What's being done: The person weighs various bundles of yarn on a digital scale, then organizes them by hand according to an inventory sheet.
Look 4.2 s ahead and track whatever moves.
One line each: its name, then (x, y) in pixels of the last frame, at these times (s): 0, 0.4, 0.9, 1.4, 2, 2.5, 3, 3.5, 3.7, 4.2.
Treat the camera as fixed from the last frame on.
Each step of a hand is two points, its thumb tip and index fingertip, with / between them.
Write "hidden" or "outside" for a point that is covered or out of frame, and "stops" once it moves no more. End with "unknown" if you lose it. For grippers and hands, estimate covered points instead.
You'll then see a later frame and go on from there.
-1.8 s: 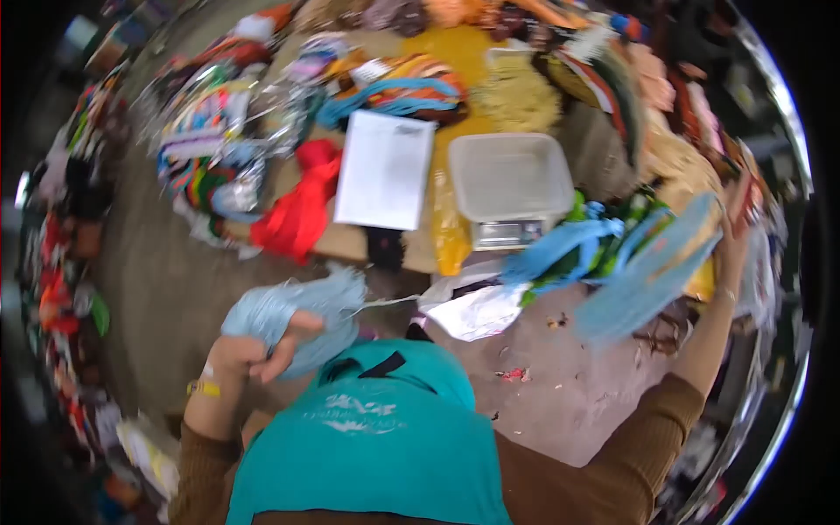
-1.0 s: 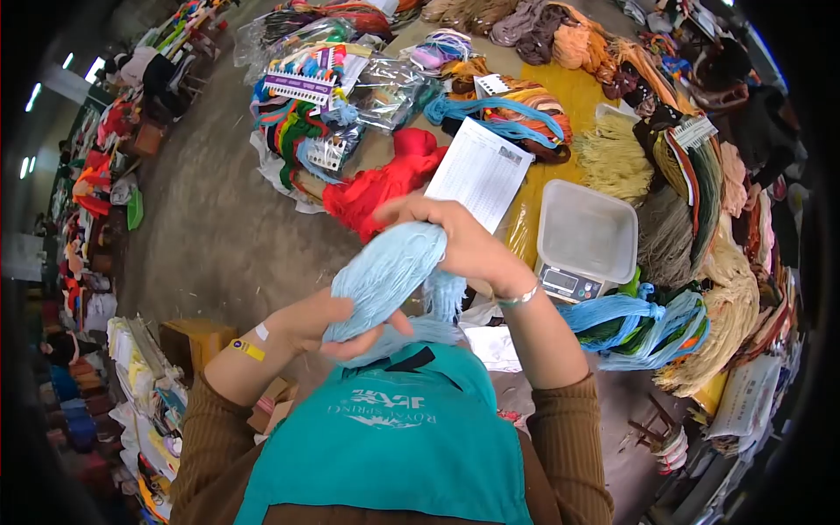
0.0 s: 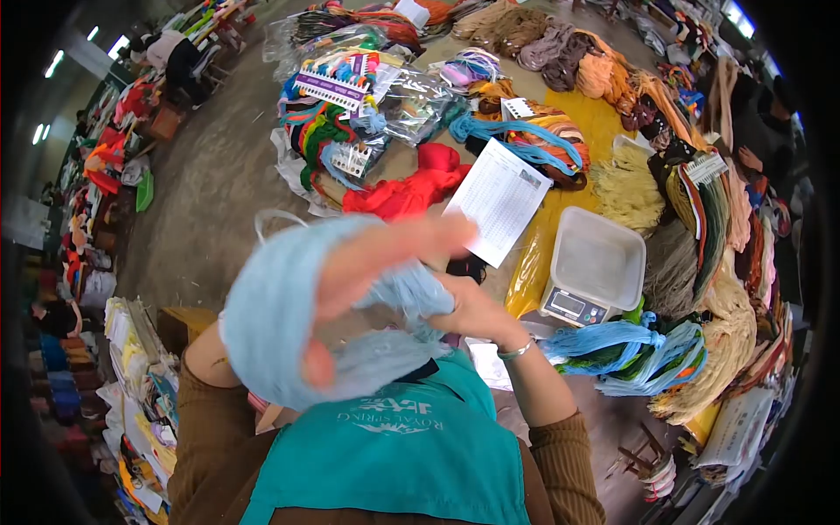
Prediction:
thick pale blue yarn skein: (295, 295) (349, 255) (379, 303) (420, 298) (487, 333) (601, 386) (638, 331) (635, 347) stops
thin bright orange-red yarn skein: (387, 197) (387, 197) (387, 197) (387, 197) (387, 197) (387, 197) (391, 198) (396, 194) (361, 181) (347, 158)
thick crimson yarn skein: (436, 161) (436, 161) (436, 161) (436, 161) (436, 161) (436, 161) (436, 161) (436, 161) (436, 161) (404, 182)
left hand: (352, 386)/(443, 227) (369, 239)/(357, 219) (386, 361)/(420, 337) (426, 326)/(436, 315) (482, 323)/(486, 314) (522, 321)/(532, 301) (418, 220)/(417, 209) (425, 167)/(429, 159) (344, 159)/(349, 151) (327, 129)/(331, 121)
right hand: (425, 321)/(423, 300) (409, 299)/(402, 285) (441, 302)/(438, 273) (444, 303)/(450, 291) (486, 347)/(520, 311) (617, 383)/(628, 366) (634, 338)/(650, 332) (484, 282)/(482, 278) (434, 197)/(441, 181) (427, 175)/(435, 157)

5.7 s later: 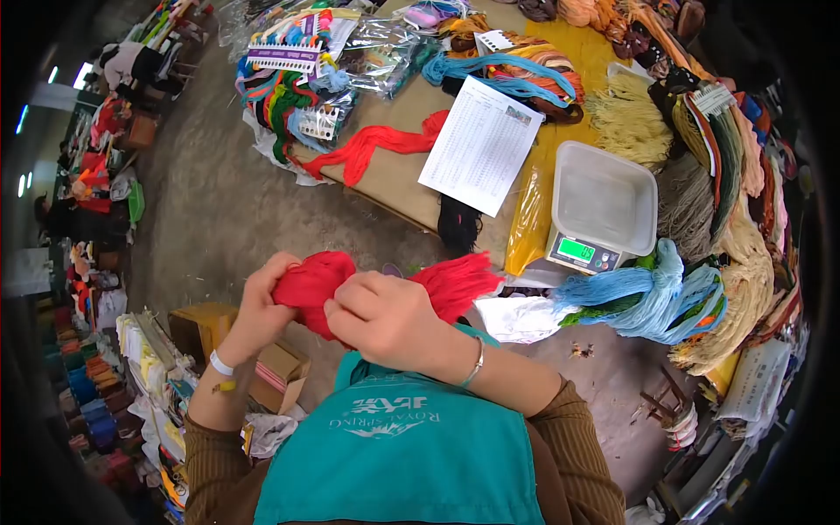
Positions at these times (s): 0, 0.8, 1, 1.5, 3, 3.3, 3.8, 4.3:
thick crimson yarn skein: (328, 289) (303, 330) (302, 332) (324, 319) (324, 310) (326, 310) (328, 303) (338, 299)
left hand: (299, 304)/(306, 276) (278, 352)/(282, 325) (281, 350)/(285, 324) (257, 397)/(301, 394) (318, 359)/(349, 309) (344, 357)/(354, 314) (336, 344)/(347, 303) (348, 341)/(357, 310)
right hand: (354, 322)/(342, 310) (297, 380)/(282, 284) (290, 366)/(292, 310) (305, 349)/(291, 304) (347, 348)/(349, 322) (350, 349)/(349, 332) (353, 342)/(357, 333) (360, 341)/(368, 340)

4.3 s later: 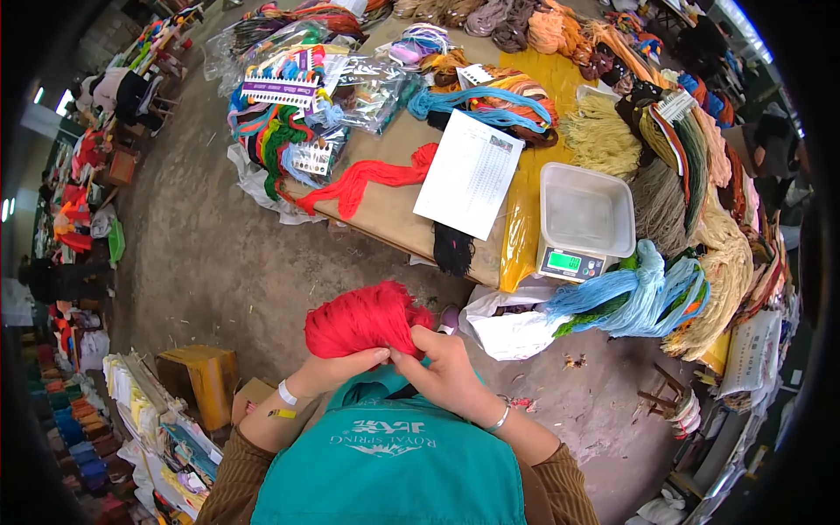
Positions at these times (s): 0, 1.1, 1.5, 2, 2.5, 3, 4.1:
thick crimson yarn skein: (362, 322) (362, 325) (363, 326) (364, 326) (367, 335) (315, 295) (286, 290)
small crimson yarn bundle: hidden hidden hidden hidden hidden (569, 364) (741, 290)
left hand: (384, 357)/(390, 327) (386, 356)/(385, 316) (389, 361)/(387, 316) (379, 367)/(388, 332) (349, 353)/(348, 354) (205, 260)/(206, 270) (200, 261)/(202, 268)
right hand: (396, 356)/(403, 354) (400, 357)/(407, 342) (406, 357)/(409, 342) (403, 355)/(401, 343) (499, 315)/(501, 337) (664, 397)/(656, 415) unknown

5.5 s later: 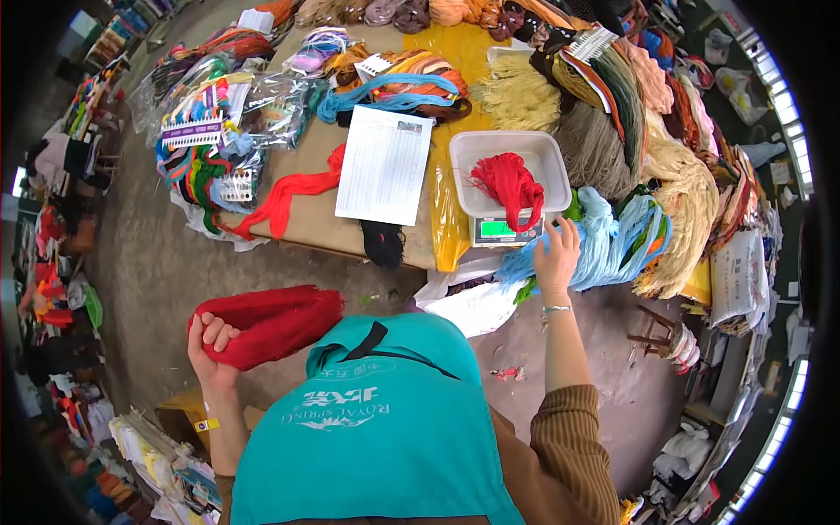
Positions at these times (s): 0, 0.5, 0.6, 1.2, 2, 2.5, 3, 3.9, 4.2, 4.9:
thick crimson yarn skein: (266, 324) (256, 318) (254, 315) (348, 251) (428, 217) (428, 219) (426, 221) (432, 235) (433, 237) (303, 300)
small crimson yarn bundle: (508, 185) (508, 185) (508, 185) (504, 188) (498, 193) (499, 192) (498, 192) (497, 192) (498, 192) (545, 144)
left hand: (197, 316)/(203, 322) (187, 320)/(200, 304) (185, 319)/(199, 302) (380, 237)/(392, 240) (482, 209)/(485, 217) (479, 209)/(481, 216) (471, 212)/(475, 216) (459, 210)/(465, 210) (460, 214)/(467, 215) (242, 289)/(238, 316)
right hand: (543, 243)/(549, 223) (541, 239)/(542, 223) (535, 238)/(537, 221) (516, 196)/(501, 198) (494, 216)/(480, 213) (488, 218)/(477, 219) (488, 216)/(481, 215) (496, 212)/(493, 211) (492, 208)/(489, 209) (657, 76)/(652, 80)

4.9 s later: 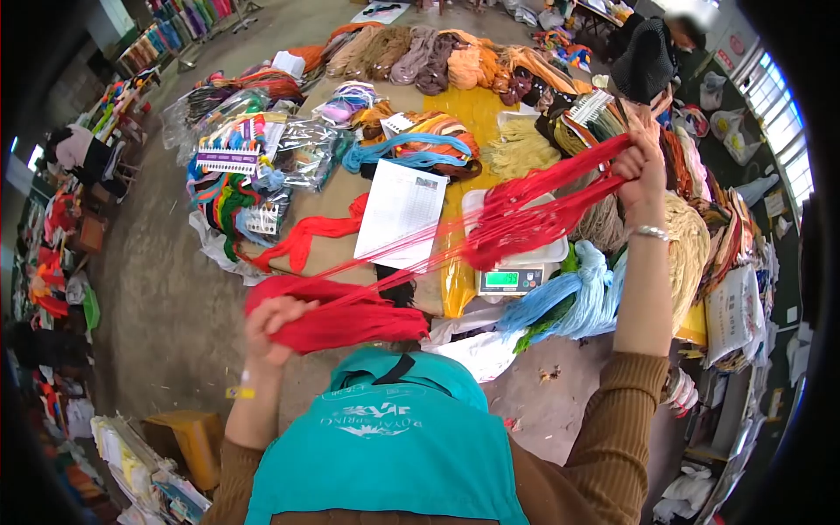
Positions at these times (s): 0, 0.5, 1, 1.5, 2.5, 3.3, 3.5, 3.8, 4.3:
thick crimson yarn skein: (335, 316) (219, 367) (205, 401) (250, 373) (283, 357) (300, 354) (296, 355) (297, 368) (293, 359)
small crimson yarn bundle: (545, 199) (543, 146) (603, 83) (576, 143) (508, 235) stops
left hand: (280, 300)/(274, 322) (157, 369)/(157, 375) (157, 381)/(159, 384) (182, 373)/(185, 377) (240, 340)/(242, 346) (282, 339)/(288, 351) (287, 332)/(301, 349) (301, 363)/(313, 384) (287, 344)/(327, 364)
right hand: (637, 133)/(633, 137) (684, 31)/(670, 24) outside (641, 43)/(629, 43) (523, 286)/(524, 275) (384, 360)/(392, 326) (334, 366)/(337, 313) (294, 369)/(278, 314) (291, 329)/(286, 307)

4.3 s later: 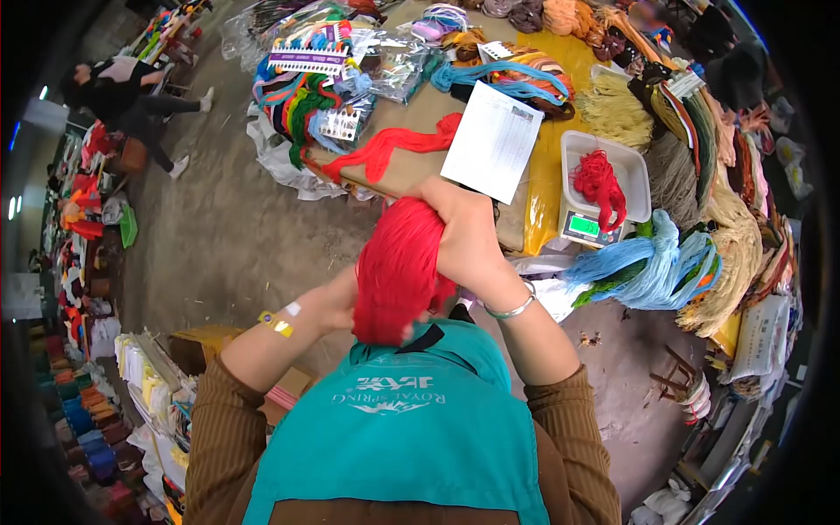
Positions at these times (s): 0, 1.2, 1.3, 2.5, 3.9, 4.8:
thick crimson yarn skein: (399, 266) (375, 230) (381, 247) (438, 263) (440, 257) (387, 147)
left hand: (389, 248)/(431, 278) (374, 257)/(381, 229) (377, 303)/(411, 259) (422, 269)/(425, 260) (419, 252)/(424, 239) (373, 128)/(381, 126)
right hand: (409, 227)/(408, 200) (437, 178)/(432, 165) (431, 193)/(424, 164) (451, 240)/(444, 241) (463, 276)/(464, 236) (562, 283)/(564, 278)

